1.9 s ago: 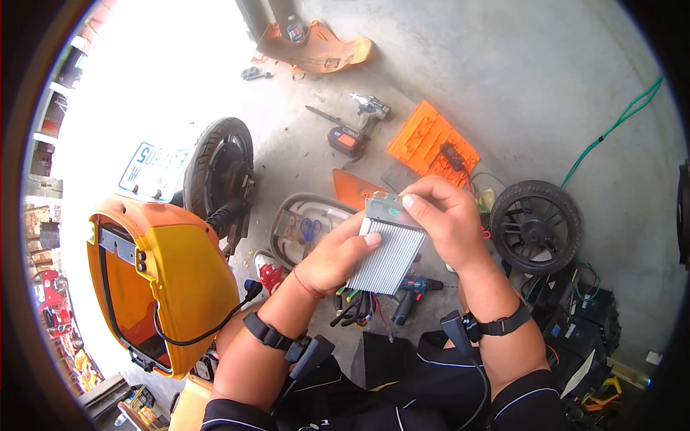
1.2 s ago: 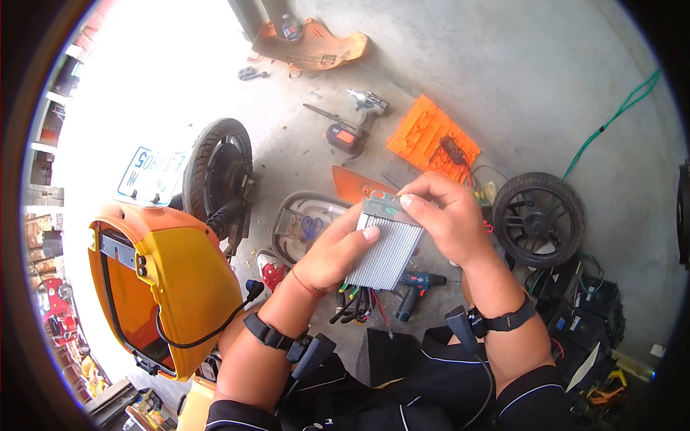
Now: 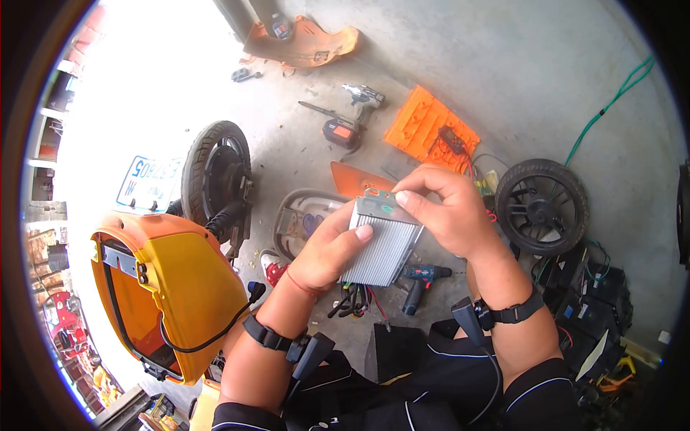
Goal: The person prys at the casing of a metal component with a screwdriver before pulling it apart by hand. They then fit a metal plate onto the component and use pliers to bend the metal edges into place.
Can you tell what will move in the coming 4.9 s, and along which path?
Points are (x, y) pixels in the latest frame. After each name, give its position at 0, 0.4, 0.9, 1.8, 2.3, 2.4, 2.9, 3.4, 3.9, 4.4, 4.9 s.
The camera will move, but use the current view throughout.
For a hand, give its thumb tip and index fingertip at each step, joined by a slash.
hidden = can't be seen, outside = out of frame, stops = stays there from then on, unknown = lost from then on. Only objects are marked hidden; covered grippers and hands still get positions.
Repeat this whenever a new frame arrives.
ribbed silver controller box with wires: (378, 250) (380, 249) (384, 251) (354, 211) (346, 214) (345, 214) (352, 216) (353, 217) (354, 218) (359, 218) (364, 215)
gray metal end plate with green sticker: (384, 207) (385, 206) (384, 211) (380, 188) (358, 195) (358, 195) (365, 191) (364, 194) (364, 194) (372, 193) (372, 194)
left hand: (371, 228)/(389, 205) (370, 227)/(388, 205) (373, 233)/(384, 208) (368, 227)/(332, 174) (368, 225)/(321, 174) (370, 225)/(321, 174) (371, 226)/(332, 171) (369, 228)/(330, 169) (369, 229)/(329, 173) (378, 228)/(340, 179) (375, 229)/(342, 180)
right hand: (399, 196)/(396, 195) (400, 196)/(398, 195) (401, 199)/(397, 196) (391, 189)/(388, 190) (373, 203)/(377, 196) (374, 203)/(377, 196) (379, 196)/(381, 194) stops

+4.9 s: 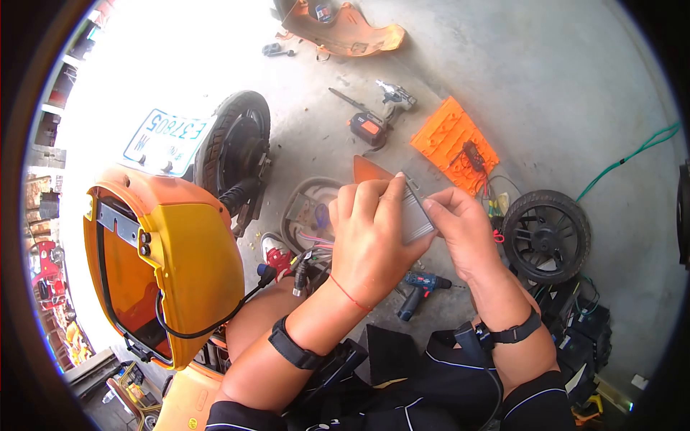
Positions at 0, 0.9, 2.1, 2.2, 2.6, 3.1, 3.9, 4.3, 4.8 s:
ribbed silver controller box with wires: (413, 219) (417, 215) (446, 198) (443, 200) (439, 201) (433, 201) (431, 194) (434, 192) (434, 208)
gray metal end plate with green sticker: (418, 198) (429, 190) (442, 234) (438, 233) (433, 228) (423, 227) (425, 220) (431, 236) (431, 271)
left hand: (417, 234)/(400, 179) (430, 227)/(408, 170) (438, 245)/(423, 155) (434, 236)/(422, 161) (416, 199)/(417, 166) (411, 219)/(409, 173) (410, 210)/(405, 171) (408, 240)/(395, 165) (403, 274)/(404, 160)
right hand: (426, 200)/(424, 203) (435, 192)/(401, 186) (451, 242)/(463, 164) (445, 243)/(452, 170) (441, 235)/(443, 173) (431, 236)/(439, 177) (443, 231)/(435, 180) (443, 250)/(453, 157) (438, 278)/(454, 157)

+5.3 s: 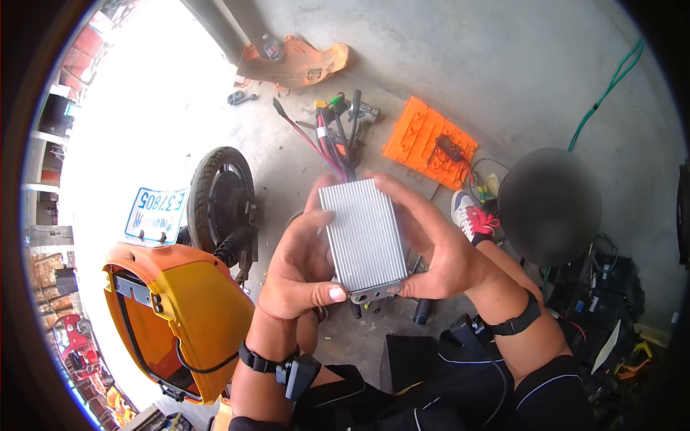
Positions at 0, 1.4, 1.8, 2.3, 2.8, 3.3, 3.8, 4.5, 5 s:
ribbed silver controller box with wires: (362, 235) (251, 241) (251, 242) (310, 250) (337, 239) (338, 236) (336, 234) (331, 236) (328, 238)
gray metal end plate with green sticker: (374, 293) (269, 227) (271, 230) (342, 248) (362, 247) (366, 245) (367, 243) (359, 241) (357, 238)
small screw: hidden hidden hidden (391, 253) (393, 242) (388, 235) (382, 234) (373, 231) (370, 229)
left hand: (346, 304)/(329, 201) (257, 230)/(256, 229) (260, 233)/(255, 226) (332, 256)/(315, 228) (356, 256)/(326, 222) (361, 255)/(328, 222) (357, 256)/(314, 218) (355, 252)/(318, 222) (350, 250)/(313, 223)
right hand: (390, 290)/(379, 178) (354, 259)/(356, 258) (352, 257)/(356, 257) (392, 259)/(395, 248) (401, 247)/(403, 239) (393, 241)/(398, 234) (385, 242)/(391, 235) (378, 239)/(380, 224) (376, 236)/(376, 223)

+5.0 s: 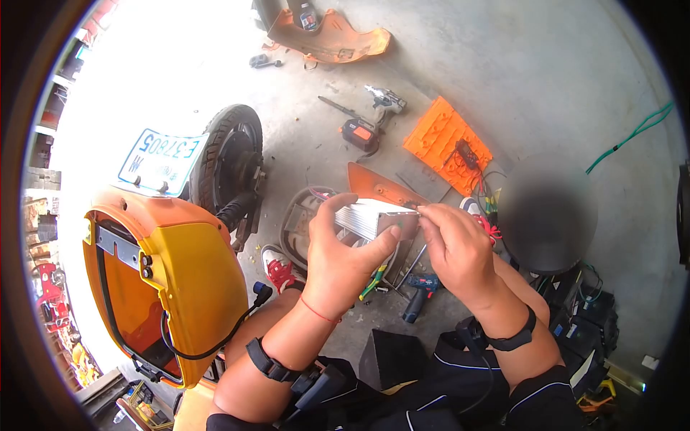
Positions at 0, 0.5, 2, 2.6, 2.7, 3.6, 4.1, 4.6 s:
ribbed silver controller box with wires: (365, 218) (363, 219) (364, 219) (363, 217) (364, 217) (335, 208) (258, 191) (248, 195)
gray metal end plate with green sticker: (398, 223) (395, 225) (396, 226) (395, 223) (396, 224) (368, 213) (289, 180) (279, 188)
left hand: (391, 234)/(348, 199) (391, 236)/(349, 204) (388, 234)/(346, 201) (391, 235)/(347, 198) (394, 236)/(349, 197) (365, 223)/(322, 188) (285, 197)/(245, 177) (272, 198)/(238, 181)
right hand: (423, 223)/(427, 210) (419, 225)/(424, 216) (418, 227)/(421, 219) (416, 227)/(420, 216) (417, 226)/(421, 219) (388, 220)/(392, 211) (345, 228)/(354, 227) (340, 271)/(343, 270)

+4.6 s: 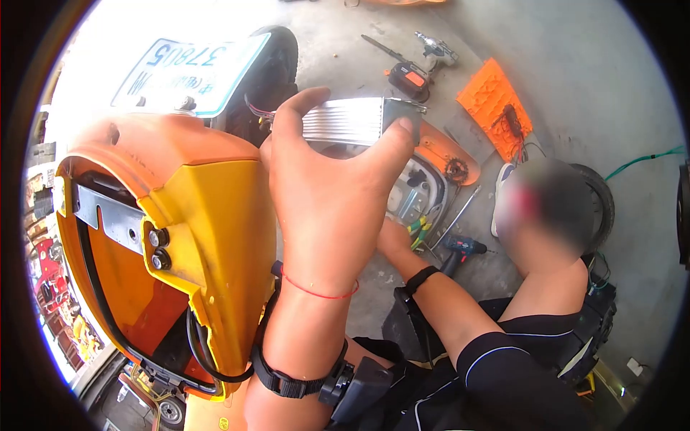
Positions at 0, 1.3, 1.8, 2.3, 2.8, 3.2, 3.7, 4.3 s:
ribbed silver controller box with wires: (345, 121) (376, 143) (382, 141) (425, 158) (507, 187) (506, 163) (513, 159) (500, 148)
gray metal end plate with green sticker: (402, 116) (426, 142) (431, 143) (472, 170) (531, 205) (532, 182) (537, 177) (527, 165)
left hand: (395, 129)/(322, 101) (417, 152)/(355, 120) (425, 152)/(363, 117) (474, 173)/(415, 136) (531, 218)/(485, 158) (522, 190)/(489, 134) (533, 189)/(495, 131) (523, 174)/(480, 122)
right hand: (379, 227)/(382, 226) (394, 198)/(396, 194) (394, 198)/(392, 198) (466, 218)/(470, 214) (542, 229)/(553, 220) (542, 209)/(552, 202) (544, 197)/(550, 194) (538, 194)/(546, 179)

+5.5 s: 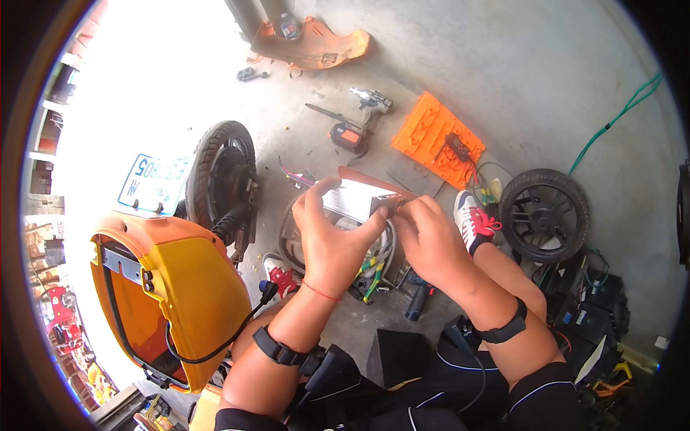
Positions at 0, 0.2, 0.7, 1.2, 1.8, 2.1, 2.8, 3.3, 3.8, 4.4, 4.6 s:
ribbed silver controller box with wires: (353, 200) (357, 200) (358, 198) (366, 202) (355, 207) (363, 208) (363, 208) (362, 206) (361, 207) (370, 210) (370, 211)
gray metal end plate with green sticker: (385, 206) (389, 205) (388, 206) (395, 206) (389, 201) (396, 200) (397, 195) (394, 197) (391, 200) (397, 207) (396, 209)
left hand: (380, 216)/(331, 183) (387, 215)/(343, 184) (385, 217)/(343, 184) (384, 230)/(355, 189) (370, 221)/(347, 192) (384, 223)/(359, 200) (383, 223)/(355, 196) (376, 221)/(351, 194) (370, 223)/(347, 196) (371, 226)/(354, 198) (368, 226)/(353, 197)
right hand: (398, 218)/(408, 220) (398, 214)/(404, 219) (399, 219)/(406, 211) (406, 212)/(405, 220) (409, 212)/(403, 202) (400, 215)/(400, 208) (393, 219)/(399, 205) (395, 217)/(401, 210) (394, 219)/(405, 208) (399, 223)/(402, 220) (395, 224)/(399, 223)

